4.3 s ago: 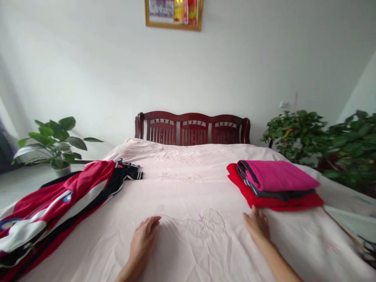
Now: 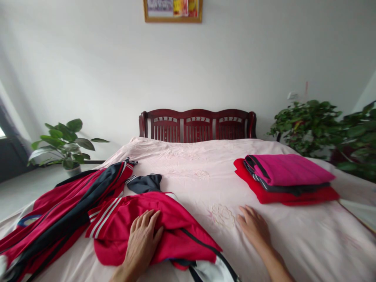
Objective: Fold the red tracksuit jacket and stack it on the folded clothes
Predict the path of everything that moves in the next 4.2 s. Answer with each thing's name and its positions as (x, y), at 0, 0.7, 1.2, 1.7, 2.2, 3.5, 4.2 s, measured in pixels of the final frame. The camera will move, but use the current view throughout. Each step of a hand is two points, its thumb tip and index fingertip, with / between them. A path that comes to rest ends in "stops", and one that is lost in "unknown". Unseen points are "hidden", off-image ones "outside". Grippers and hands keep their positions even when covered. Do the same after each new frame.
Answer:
red tracksuit jacket with navy sleeves: (162, 227) (162, 228) (162, 228) (162, 228) (162, 227) (179, 212) (185, 223)
left hand: (159, 225)/(160, 212) (152, 226)/(157, 220) (152, 228)/(154, 226) (153, 229)/(155, 226) (153, 230)/(155, 226) (182, 253)/(190, 245) (153, 223)/(148, 214)
right hand: (241, 215)/(240, 207) (241, 215)/(239, 207) (241, 215)/(239, 207) (241, 215)/(239, 207) (230, 219)/(226, 210) (236, 180)/(228, 177) (228, 207)/(225, 201)

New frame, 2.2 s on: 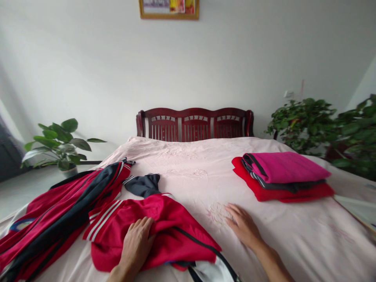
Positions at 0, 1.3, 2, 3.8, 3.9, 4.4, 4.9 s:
red tracksuit jacket with navy sleeves: (160, 227) (178, 212) (183, 223) (181, 227) (182, 225) (252, 152) (218, 213)
left hand: (151, 230)/(154, 226) (180, 253)/(189, 244) (151, 224)/(146, 215) (148, 244)/(159, 202) (150, 240)/(163, 202) (222, 208)/(219, 191) unknown
right hand: (228, 217)/(224, 208) (234, 179)/(226, 176) (226, 205)/(224, 200) (236, 210)/(235, 206) (236, 203)/(234, 198) (307, 112)/(311, 106) (169, 243)/(158, 219)

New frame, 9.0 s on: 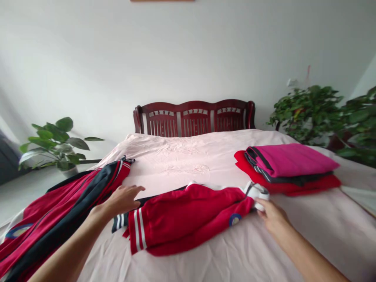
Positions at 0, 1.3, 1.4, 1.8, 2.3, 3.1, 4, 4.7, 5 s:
red tracksuit jacket with navy sleeves: (191, 215) (192, 219) (192, 218) (201, 214) (184, 222) (184, 226) (186, 214) (182, 187) (177, 190)
left hand: (138, 202)/(146, 192) (157, 244)/(160, 214) (156, 241)/(159, 215) (146, 224)/(153, 213) unknown
right hand: (256, 194)/(261, 194) (176, 184)/(176, 183) (183, 173)/(183, 175) (248, 168)/(247, 171) (195, 186)/(193, 185) (177, 200)/(174, 191) unknown

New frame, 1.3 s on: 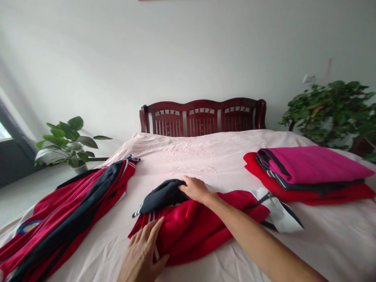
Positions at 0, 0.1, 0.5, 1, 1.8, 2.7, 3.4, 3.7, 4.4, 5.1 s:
red tracksuit jacket with navy sleeves: (197, 223) (198, 223) (207, 220) (189, 227) (188, 230) (191, 218) (187, 189) (182, 191) (184, 193) (185, 207)
left hand: (160, 249)/(164, 218) (159, 246)/(163, 219) (149, 228)/(157, 217) unknown
right hand: (181, 186)/(181, 184) (188, 175)/(188, 176) (261, 172)/(259, 175) (201, 189)/(199, 189) (182, 203)/(179, 193) unknown

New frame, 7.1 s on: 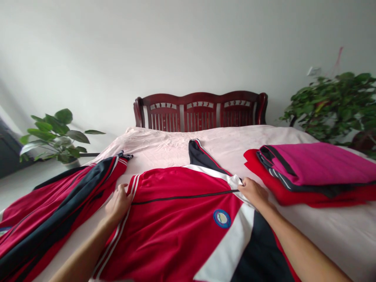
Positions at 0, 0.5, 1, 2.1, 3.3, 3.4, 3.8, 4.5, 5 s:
left hand: (132, 191)/(127, 184) (151, 194)/(152, 185) (146, 279)/(167, 242) outside/(159, 275) (144, 257)/(147, 252) (144, 257)/(145, 254) (144, 258)/(143, 257) stops
right hand: (241, 184)/(243, 184) (233, 196)/(229, 184) outside (257, 226)/(253, 221) (258, 241)/(253, 249) (258, 240)/(252, 248) (261, 236)/(252, 238) (265, 236)/(253, 235) (264, 236)/(253, 235)

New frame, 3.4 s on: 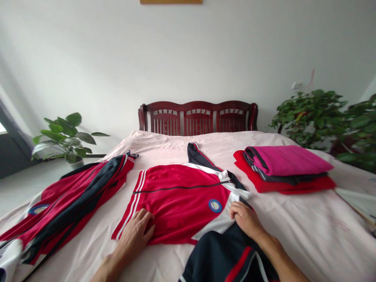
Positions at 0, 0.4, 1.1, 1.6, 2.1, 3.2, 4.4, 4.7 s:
right hand: (237, 214)/(233, 219) (240, 211)/(233, 213) stops

